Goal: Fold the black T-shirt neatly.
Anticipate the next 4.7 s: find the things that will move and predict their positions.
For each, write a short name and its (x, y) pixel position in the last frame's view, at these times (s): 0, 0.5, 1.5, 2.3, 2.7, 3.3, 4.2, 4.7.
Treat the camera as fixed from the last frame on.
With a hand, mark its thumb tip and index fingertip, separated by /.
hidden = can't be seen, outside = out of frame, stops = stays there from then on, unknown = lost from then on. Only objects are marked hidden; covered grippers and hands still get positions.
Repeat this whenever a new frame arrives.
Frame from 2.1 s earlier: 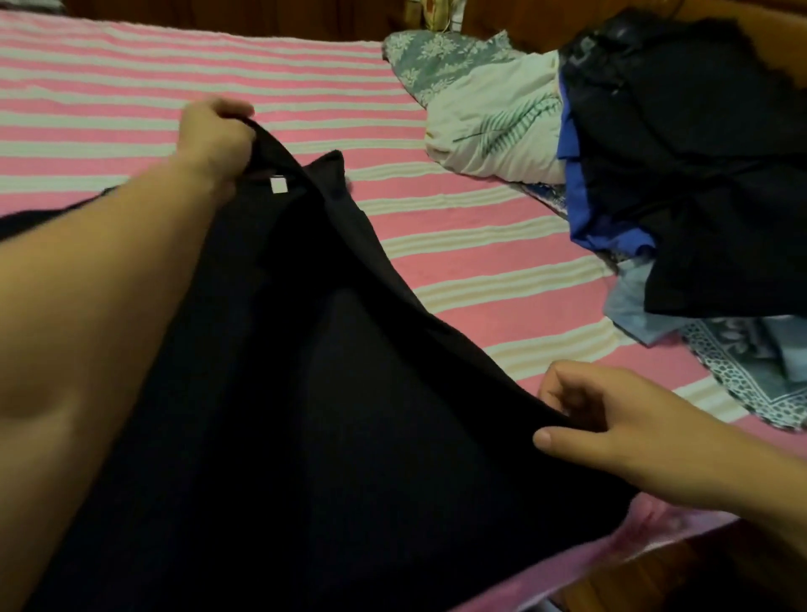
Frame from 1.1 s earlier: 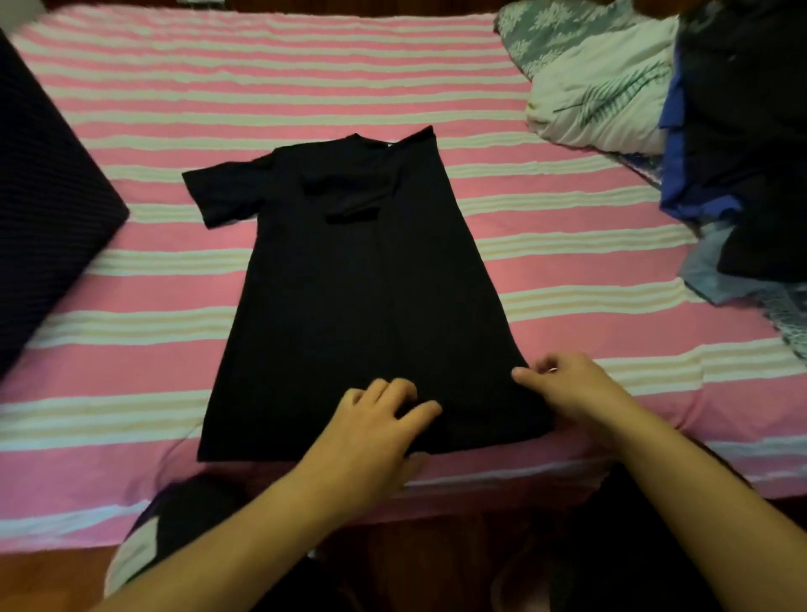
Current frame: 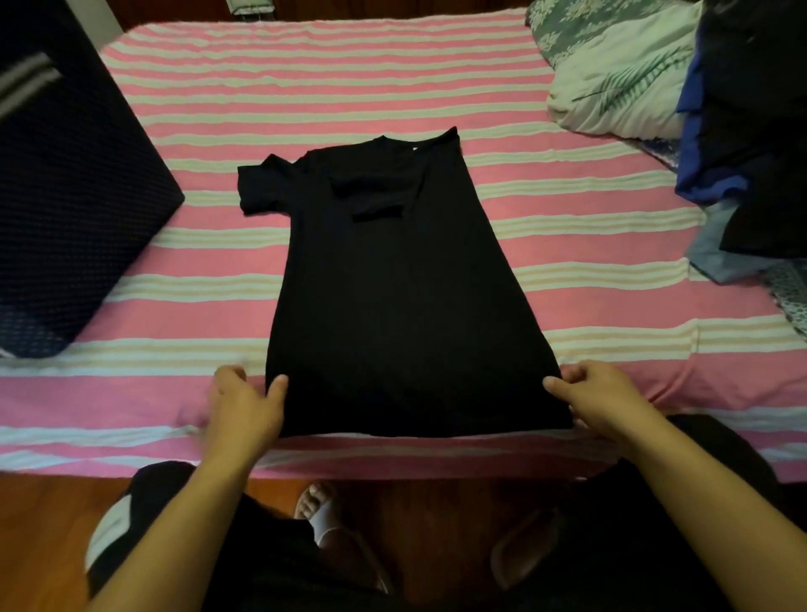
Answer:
plain black T-shirt: (403, 284) (400, 293) (401, 231) (386, 263) (369, 259) (379, 266) (410, 242) (411, 246)
left hand: (283, 376)/(250, 382) (288, 393)/(260, 391) (345, 171)/(340, 185) (355, 180)/(344, 191) (350, 173)/(350, 191) (329, 182)/(328, 183) (441, 152)/(438, 156) (440, 152)/(436, 155)
right hand: (542, 381)/(556, 398) (545, 362)/(570, 379) (456, 141)/(453, 141) (356, 234)/(358, 203) (358, 228)/(358, 201) (357, 229)/(361, 207) (457, 199)/(463, 200) (458, 196)/(468, 188)

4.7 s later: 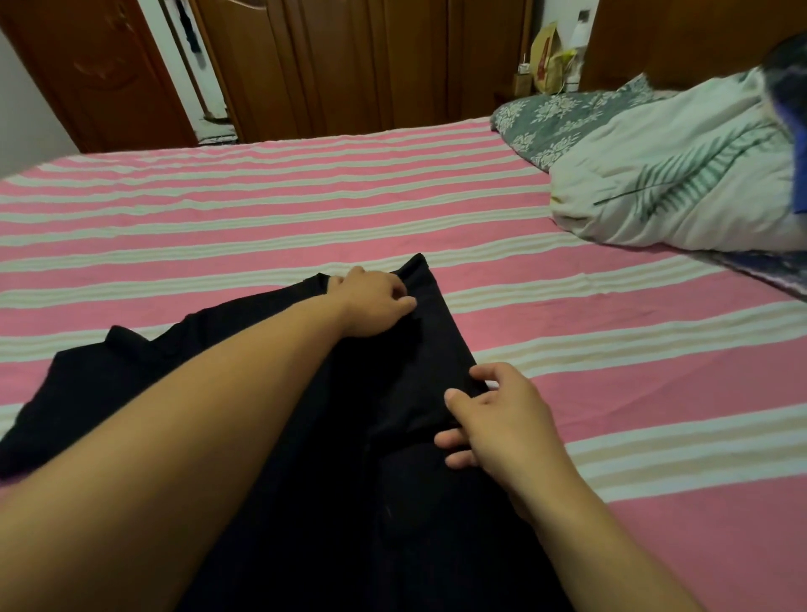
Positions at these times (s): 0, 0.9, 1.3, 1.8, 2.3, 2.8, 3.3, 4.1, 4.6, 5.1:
plain black T-shirt: (366, 505) (376, 602) outside hidden outside (309, 524) (333, 418) outside outside outside
left hand: (410, 297)/(404, 298) (383, 470)/(352, 398) outside unknown
right hand: (452, 390)/(467, 366) (453, 396)/(457, 361) outside unknown

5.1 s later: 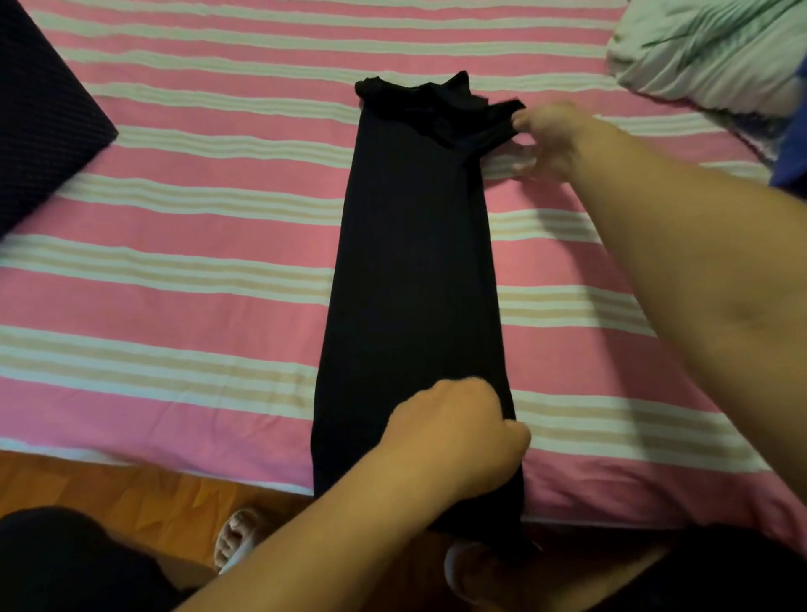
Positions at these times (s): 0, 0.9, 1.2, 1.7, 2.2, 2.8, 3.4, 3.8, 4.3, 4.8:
plain black T-shirt: (414, 278) (411, 330) (385, 338) (305, 292) (293, 247) (406, 273) (404, 271) (402, 278) (396, 277) (411, 275)
left hand: (516, 420)/(492, 438) (339, 500)/(338, 517) (306, 498)/(316, 488) (167, 442)/(181, 448) outside/(10, 264) (167, 271)/(130, 265) (191, 307)/(183, 270) (277, 322)/(283, 285) (545, 372)/(543, 374) (255, 301)/(266, 279)
right hand: (517, 139)/(500, 127) (509, 430)/(534, 469) (505, 439)/(532, 451) (457, 184)/(475, 192) (462, 92)/(457, 97) (686, 336)/(687, 334) (647, 369)/(646, 361) (694, 441)/(684, 436) (741, 333)/(763, 322) (549, 467)/(566, 353)

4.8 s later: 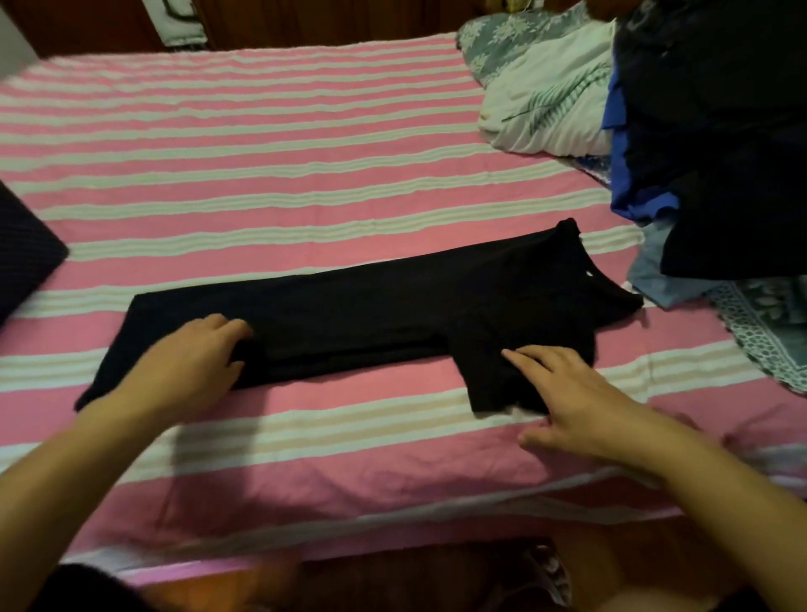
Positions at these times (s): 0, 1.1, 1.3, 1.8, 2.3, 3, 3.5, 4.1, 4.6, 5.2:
plain black T-shirt: (372, 315) (356, 322) (354, 322) (366, 318) (383, 316) (348, 317) (350, 320) (363, 323) (342, 320) (308, 328)
left hand: (241, 367)/(247, 345) (433, 431)/(449, 369) (480, 404)/(482, 380) (477, 455)/(505, 390) (477, 381)/(491, 370) (432, 312)/(434, 319) (455, 282)/(445, 248) (503, 303)/(490, 269) (276, 291)/(289, 280) (216, 350)/(208, 321)
right hand: (518, 439)/(506, 346) (634, 425)/(566, 374) (607, 420)/(571, 382) (620, 434)/(570, 366) (608, 370)/(552, 344) (577, 307)/(579, 310) (532, 248)/(542, 239) (551, 275)/(599, 263) (462, 239)/(474, 226) (384, 290)/(387, 266)

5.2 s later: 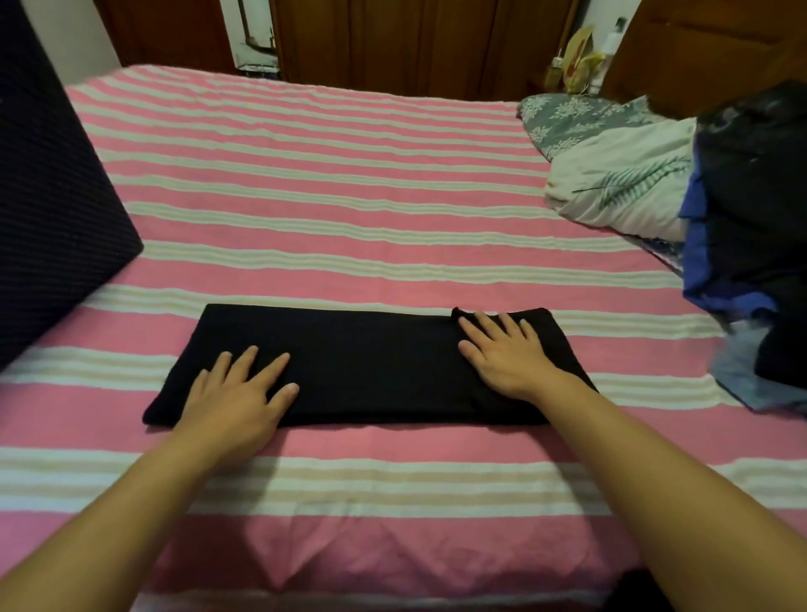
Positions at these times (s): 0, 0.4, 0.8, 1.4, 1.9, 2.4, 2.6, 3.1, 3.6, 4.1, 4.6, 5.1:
plain black T-shirt: (372, 366) (386, 368) (438, 370) (450, 370) (460, 367) (539, 371) (528, 357) (526, 367) (446, 377) (391, 422) (313, 389) (153, 252)
left hand: (291, 378)/(282, 344) (210, 344)/(178, 361) (361, 315)/(360, 315) (418, 372)/(413, 332) (358, 363)/(345, 373) (581, 333)/(560, 304) (495, 356)/(474, 329) (516, 386)/(481, 336) (385, 338)/(378, 320) (351, 413)/(289, 377) (266, 350)/(290, 359) (90, 224)/(65, 208)
right hand: (462, 342)/(462, 317) (456, 354)/(449, 321) (492, 322)/(495, 299) (464, 337)/(460, 308) (585, 362)/(591, 346) (610, 348)/(586, 361) (588, 350)/(572, 356) (532, 329)/(538, 309) (505, 399)/(517, 363) (426, 389)/(439, 355) (349, 366)/(359, 361) (189, 259)/(200, 256)

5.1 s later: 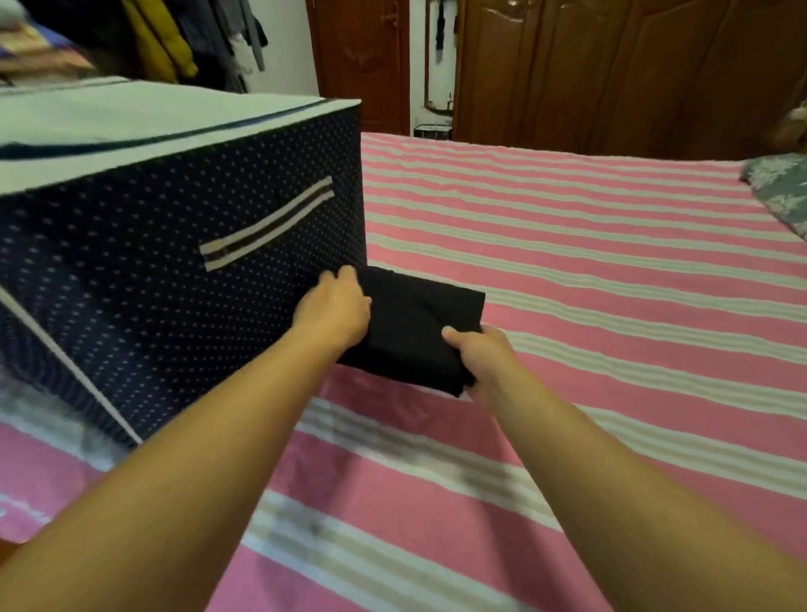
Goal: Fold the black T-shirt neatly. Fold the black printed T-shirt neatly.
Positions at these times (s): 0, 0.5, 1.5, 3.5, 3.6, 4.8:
plain black T-shirt: (406, 326) (403, 347) hidden hidden hidden (404, 345)
left hand: (365, 296)/(346, 278) (398, 374)/(389, 357) outside unknown
right hand: (438, 339)/(443, 334) (546, 401)/(543, 387) outside unknown

